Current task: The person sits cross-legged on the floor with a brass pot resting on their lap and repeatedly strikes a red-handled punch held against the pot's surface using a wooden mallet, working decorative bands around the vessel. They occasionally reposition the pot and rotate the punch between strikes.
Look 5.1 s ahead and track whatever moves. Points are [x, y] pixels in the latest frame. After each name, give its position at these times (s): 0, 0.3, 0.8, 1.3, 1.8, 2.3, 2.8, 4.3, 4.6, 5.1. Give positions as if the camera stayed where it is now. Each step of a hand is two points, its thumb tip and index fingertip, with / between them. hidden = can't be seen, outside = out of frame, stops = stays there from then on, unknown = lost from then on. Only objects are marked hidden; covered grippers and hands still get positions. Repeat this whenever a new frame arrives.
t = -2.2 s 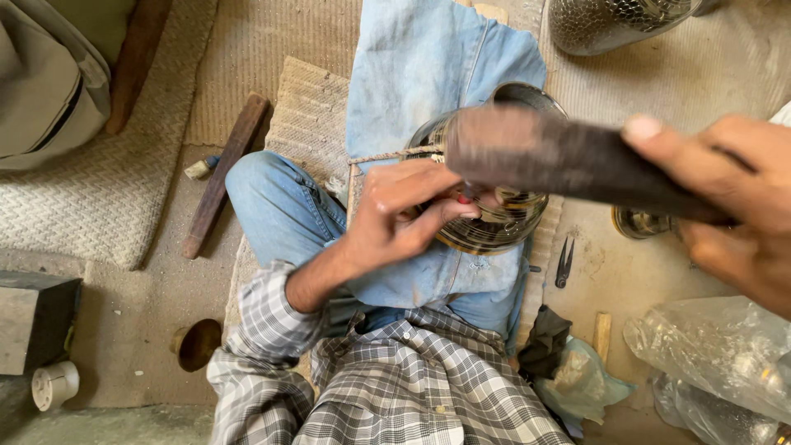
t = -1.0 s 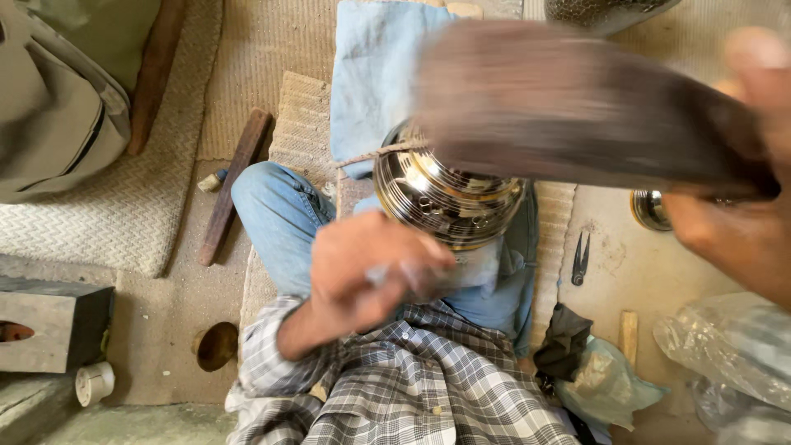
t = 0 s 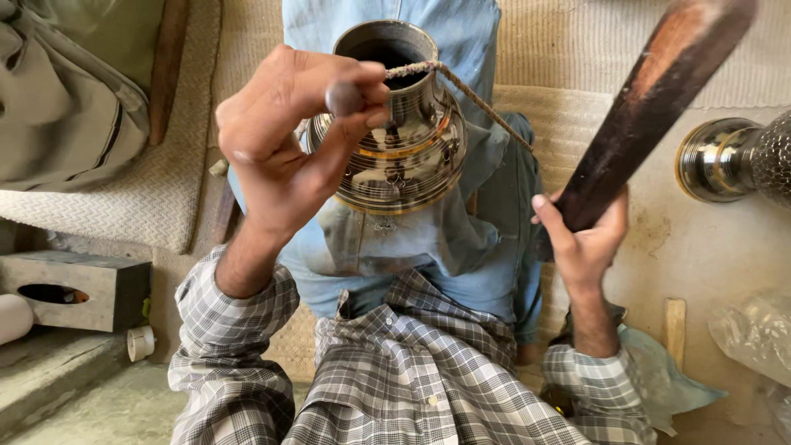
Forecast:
dark wooden mallet: [637, 120] [681, 129] [609, 110] [557, 112] [706, 112] [575, 141] [691, 89] [577, 112] [621, 129] [607, 141]
red-handled metal punch: [345, 101] [364, 107] [372, 114] [396, 112] [407, 115] [450, 126] [400, 118] [443, 122] [477, 135] [510, 143]
left hand: [365, 111]/[356, 90] [394, 113]/[364, 65] [393, 111]/[379, 88] [402, 114]/[396, 91] [401, 116]/[398, 88] [403, 127]/[431, 107] [386, 116]/[387, 86] [414, 134]/[431, 106] [422, 140]/[468, 114] [439, 138]/[529, 113]
right hand: [542, 198]/[585, 174] [570, 201]/[623, 173] [557, 199]/[675, 118] [588, 180]/[683, 119] [610, 164]/[652, 132] [640, 168]/[665, 158] [643, 155]/[669, 122] [637, 160]/[679, 108] [633, 164]/[667, 136] [650, 182]/[741, 149]

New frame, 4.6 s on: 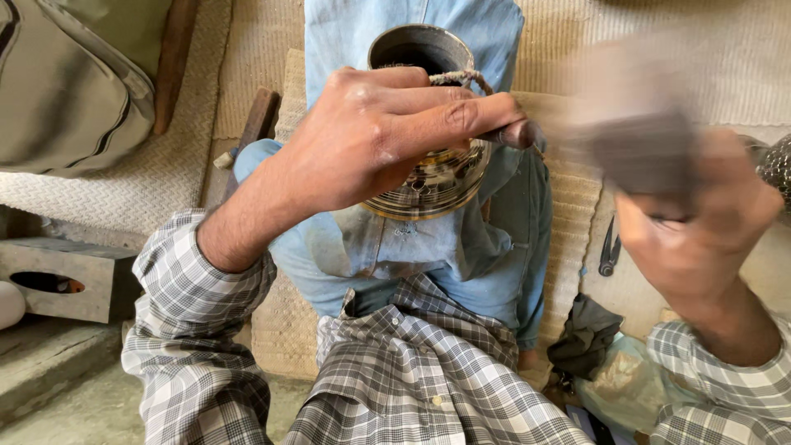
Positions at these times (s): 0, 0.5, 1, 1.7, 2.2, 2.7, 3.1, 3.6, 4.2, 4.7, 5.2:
dark wooden mallet: [637, 136] [619, 148] [620, 121] [571, 115] [569, 146] [566, 158] [552, 166] [576, 171] [673, 130] [663, 151] [738, 247]
red-handled metal punch: [497, 136] [529, 145] [441, 112] hidden hidden hidden hidden hidden [531, 125] [483, 121] [476, 152]
left hand: [440, 139]/[490, 114] [457, 137]/[553, 116] [447, 108]/[447, 74] [412, 135]/[394, 115] [417, 158]/[405, 119] [426, 160]/[412, 115] [422, 168]/[410, 132] [438, 154]/[418, 121] [492, 131]/[556, 99] [470, 114]/[533, 103] [430, 142]/[487, 125]
right hand: [644, 171]/[688, 145] [658, 190]/[754, 161] [675, 162]/[731, 128] [688, 168]/[663, 115] [699, 187]/[641, 137] [703, 190]/[651, 139] [649, 188]/[673, 114] [691, 191]/[705, 141] [626, 186]/[721, 130] [595, 213]/[683, 168] [644, 217]/[742, 204]

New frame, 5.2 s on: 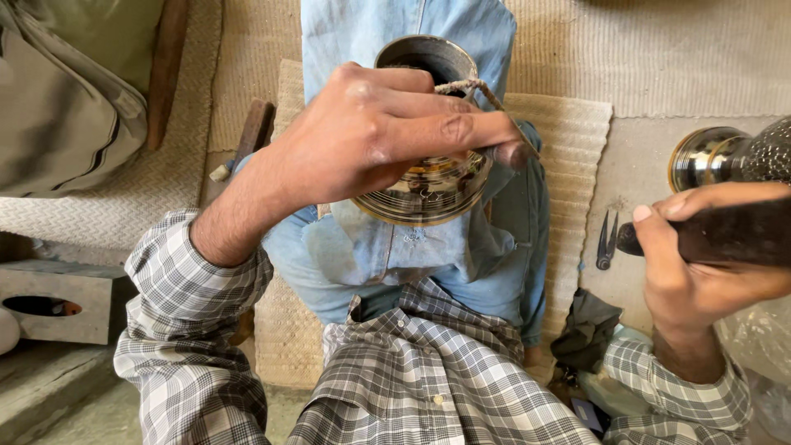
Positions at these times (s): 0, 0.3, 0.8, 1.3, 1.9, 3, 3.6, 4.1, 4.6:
dark wooden mallet: [742, 232] [749, 166] [561, 114] [484, 143] [504, 144] [646, 114] [592, 161] [732, 182] [557, 74]
red-handled metal punch: [492, 153] [493, 152] hidden hidden hidden [510, 121] [521, 149] [465, 127] hidden
left hand: [445, 145]/[503, 127] [434, 147]/[480, 136] [402, 140]/[418, 103] [391, 182]/[349, 151] [393, 165]/[365, 139] [472, 127]/[523, 93] [457, 144]/[549, 114] [427, 138]/[465, 107] [410, 139]/[395, 115]
right hand: [647, 207]/[745, 191] [642, 185]/[717, 151] [654, 166]/[637, 104] [606, 160]/[525, 87] [663, 181]/[578, 107] [623, 168]/[698, 97] [587, 212]/[645, 175] [652, 192]/[714, 151] [654, 128]/[676, 62]

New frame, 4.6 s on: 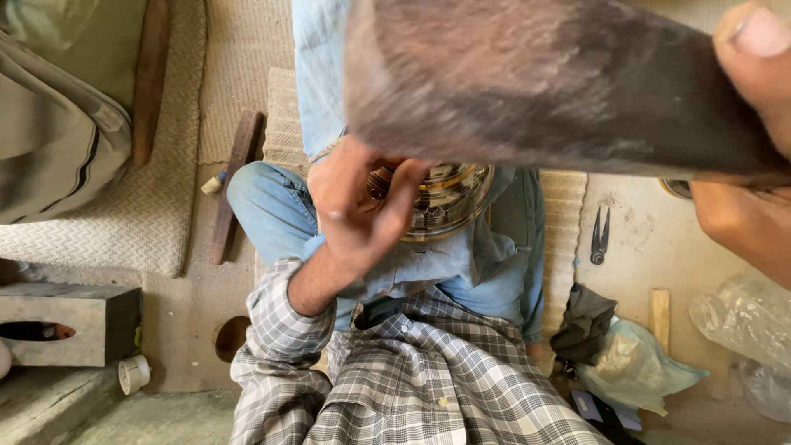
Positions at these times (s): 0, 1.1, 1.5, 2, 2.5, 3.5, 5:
dark wooden mallet: [569, 93] [547, 151] [591, 192] [551, 264] [559, 280] stops
red-handled metal punch: hidden hidden [458, 408] [465, 417] [273, 157] [311, 149] [310, 165]
shiny banded brass pot: [423, 176] [423, 176] [423, 176] [423, 176] [423, 176] [412, 149] [412, 151]
left hand: [419, 159]/[405, 138] [406, 181]/[380, 154] [457, 375]/[486, 422] [452, 365]/[482, 405] [310, 161]/[293, 140] [346, 194]/[343, 104] [360, 223]/[335, 127]
right hand: [665, 144]/[692, 84] [675, 177]/[644, 121] [584, 207]/[603, 176] [563, 265]/[557, 240] [474, 241]/[517, 175] [458, 233]/[508, 105] [475, 211]/[496, 103]

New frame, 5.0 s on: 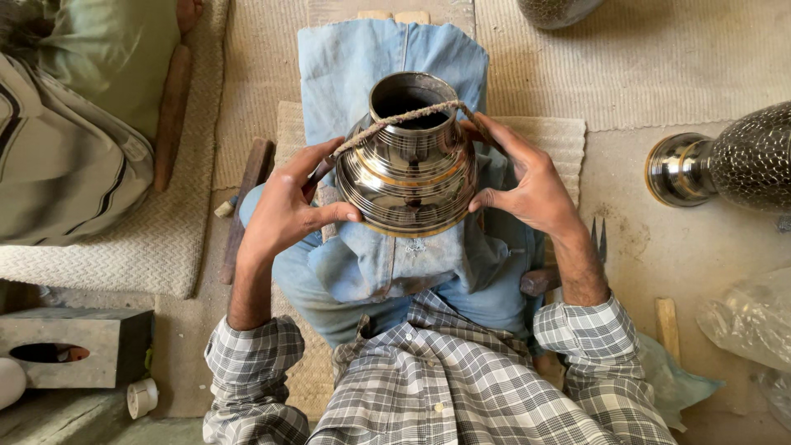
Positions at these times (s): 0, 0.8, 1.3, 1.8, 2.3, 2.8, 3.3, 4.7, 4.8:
dark wooden mallet: [544, 281] [544, 281] [544, 281] [544, 281] [550, 275] [644, 255] [621, 177] [696, 129] [697, 136]
red-handled metal punch: [319, 173] [316, 178] [287, 182] [286, 186] [300, 160] [343, 175] [412, 165] stops
left hand: [363, 221]/[340, 142] [371, 227]/[340, 145] [346, 211]/[309, 146] [302, 192]/[301, 166] [312, 167]/[309, 146] [368, 197]/[339, 150] [423, 186]/[415, 144] [422, 187]/[410, 135] [423, 185]/[410, 135]
right hand: [466, 211]/[477, 115] [469, 210]/[478, 106] outside/[561, 255] outside/[579, 265] [570, 294]/[554, 256] [573, 254]/[602, 237] [561, 236]/[570, 218] [619, 240]/[627, 218] [625, 235]/[635, 204]

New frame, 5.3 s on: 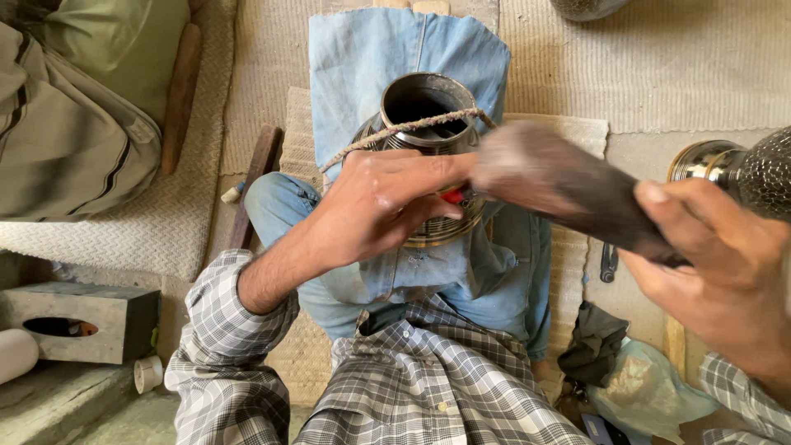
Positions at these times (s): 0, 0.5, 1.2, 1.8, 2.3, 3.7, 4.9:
dark wooden mallet: [578, 192] [732, 139] [591, 143] [660, 161] [662, 240] [590, 183] [512, 177]
red-handled metal punch: [457, 194] [446, 178] [448, 182] [467, 193] [475, 217] [415, 171] hidden
left hand: [455, 210]/[481, 163] [442, 200]/[452, 143] [440, 203]/[446, 151] [448, 210]/[478, 163] [460, 234]/[500, 195] [427, 194]/[404, 140] [405, 212]/[378, 198]
right hand: [628, 238]/[650, 184] [641, 224]/[667, 189] [622, 210]/[648, 126] [613, 224]/[667, 174] [612, 250]/[693, 217] [608, 211]/[646, 182] [660, 177]/[522, 168]

